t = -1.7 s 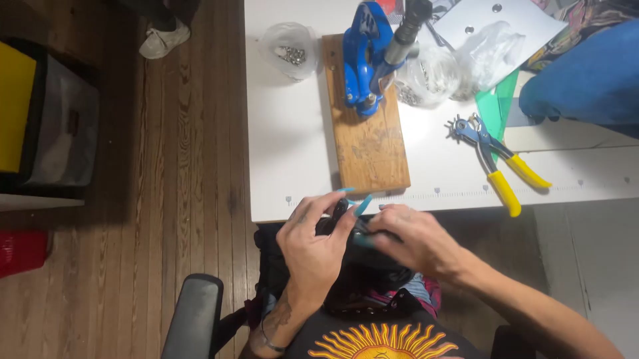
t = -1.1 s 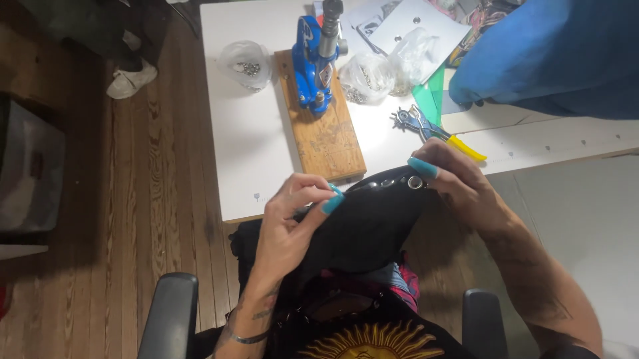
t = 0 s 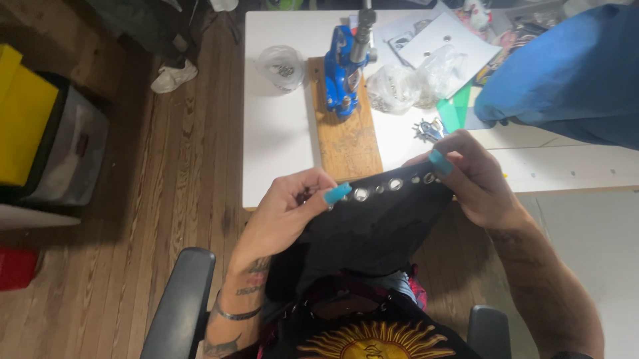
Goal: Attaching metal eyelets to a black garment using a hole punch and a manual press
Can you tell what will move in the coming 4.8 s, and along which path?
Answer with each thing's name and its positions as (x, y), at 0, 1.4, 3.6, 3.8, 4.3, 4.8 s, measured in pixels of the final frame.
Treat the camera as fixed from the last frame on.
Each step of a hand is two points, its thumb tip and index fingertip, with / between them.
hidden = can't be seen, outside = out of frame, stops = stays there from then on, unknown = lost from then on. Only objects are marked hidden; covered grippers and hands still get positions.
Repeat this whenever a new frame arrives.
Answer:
black garment with metal eyelets: (369, 231) (352, 185) (374, 185) (349, 189) (346, 164) (353, 157)
left hand: (340, 195)/(341, 202) (325, 158)/(338, 152) (304, 144)/(297, 130) (297, 143)/(292, 148) (309, 129)/(300, 127) (332, 144)/(313, 125)
right hand: (440, 164)/(428, 160) (381, 144)/(382, 153) (491, 141)/(488, 141) (405, 139)/(404, 150) (382, 136)/(385, 142) (460, 165)/(488, 127)

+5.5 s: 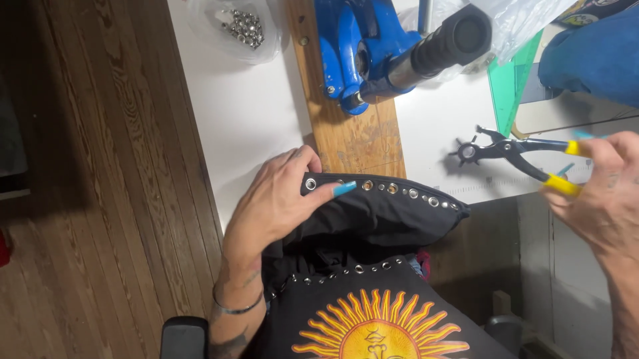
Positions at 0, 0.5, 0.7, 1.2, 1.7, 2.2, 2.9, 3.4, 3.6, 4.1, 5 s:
black garment with metal eyelets: (359, 224) (354, 233) (350, 235) (354, 233) (355, 228) (363, 235) (360, 233) (358, 231) (358, 231) (356, 237) (364, 242)
yellow-handled rotary hole punch pliers: (514, 153) (409, 166) (398, 166) (396, 177) (417, 182) (406, 184) (415, 179) (419, 179) (412, 179) (401, 181) (405, 189)
left hand: (338, 188)/(312, 176) (323, 184)/(325, 180) (323, 185)/(327, 180) (327, 182)/(331, 177) (333, 180)/(333, 181) (340, 180)/(343, 183) (340, 178)/(335, 186) (339, 178)/(337, 182) (341, 179)/(336, 184) (339, 179)/(336, 185) (345, 185)/(343, 195)
right hand: (560, 170)/(591, 138) (458, 177)/(437, 117) (450, 170)/(429, 117) (448, 181)/(421, 131) (474, 188)/(445, 142) (460, 194)/(431, 141) (466, 183)/(441, 140) (471, 183)/(446, 138) (461, 183)/(438, 137) (455, 185)/(429, 144) (440, 168)/(440, 150)

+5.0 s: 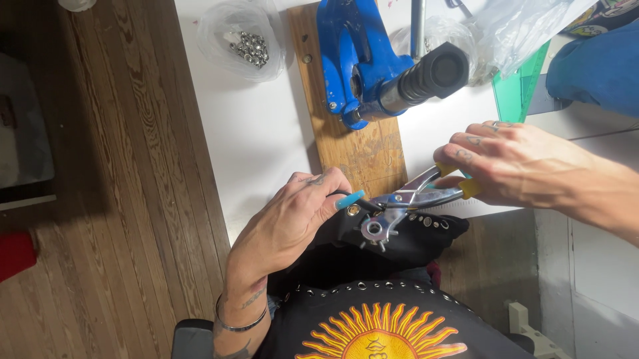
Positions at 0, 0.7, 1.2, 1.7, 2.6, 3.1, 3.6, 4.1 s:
black garment with metal eyelets: (364, 254) (364, 241) (362, 243) (333, 255) (328, 273) (360, 253) (360, 248) (357, 253)
yellow-handled rotary hole punch pliers: (411, 198) (502, 155) (502, 143) stops
left hand: (346, 198)/(345, 208) (326, 187)/(322, 197) (316, 191)/(315, 200) (304, 206)/(305, 213) (303, 213)/(307, 217) (319, 208)/(317, 215) stops
right hand: (446, 179)/(446, 161) (515, 188)/(533, 141) (507, 172)/(545, 147) (228, 89)/(244, 109) (249, 71)/(230, 73) (452, 66)/(446, 53) (453, 54)/(450, 43) (440, 63)/(450, 62)

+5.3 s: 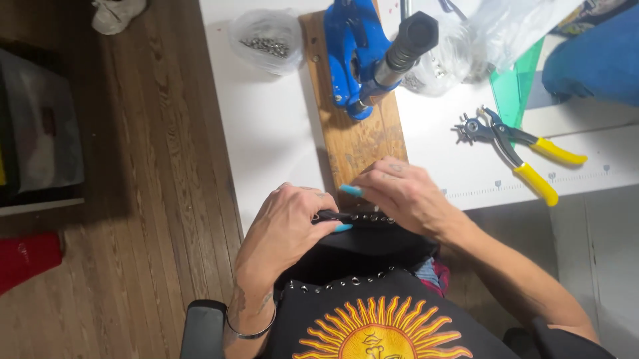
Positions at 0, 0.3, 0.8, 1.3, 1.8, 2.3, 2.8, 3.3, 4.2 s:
black garment with metal eyelets: (361, 249) (361, 256) (379, 260) (375, 264) (375, 263) (376, 264) (380, 263) (373, 266) (353, 286)
left hand: (340, 219)/(335, 221) (356, 213)/(354, 209) (367, 196)/(356, 199) (358, 189)/(351, 198) (354, 190)/(352, 201) (354, 191)/(354, 201) (357, 192)/(358, 206) (374, 214)/(369, 217) (370, 263)/(356, 269)
right hand: (359, 187)/(354, 187) (352, 197)/(356, 208) (365, 187)/(368, 208) (372, 192)/(365, 206) (368, 191)/(364, 208) (377, 192)/(370, 209) (383, 200)/(371, 208) (376, 199)/(375, 209) (368, 242)/(372, 245)

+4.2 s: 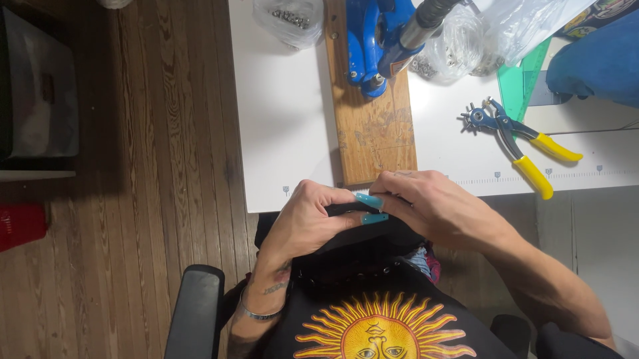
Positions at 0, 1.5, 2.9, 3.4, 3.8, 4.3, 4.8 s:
black garment with metal eyelets: (359, 241) (307, 236) (353, 222) (358, 225) (363, 227) stops
left hand: (379, 217)/(364, 224) (298, 225)/(292, 235) (350, 206)/(331, 223) (358, 215)/(340, 229) (360, 217)/(343, 231) (360, 219)/(347, 228) (364, 221)/(349, 229)
right hand: (376, 201)/(379, 205) (307, 38)/(300, 52) (361, 214)/(371, 201) (366, 216)/(371, 206) stops

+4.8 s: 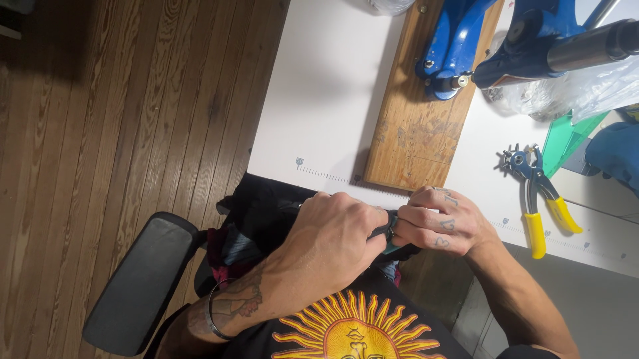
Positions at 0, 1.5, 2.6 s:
black garment with metal eyelets: (385, 246) (384, 255) (422, 179)
left hand: (384, 235)/(364, 238) (395, 237)/(389, 239) (445, 68)/(435, 81)
right hand: (394, 235)/(402, 225) (407, 233)/(403, 211) (527, 72)/(513, 102)

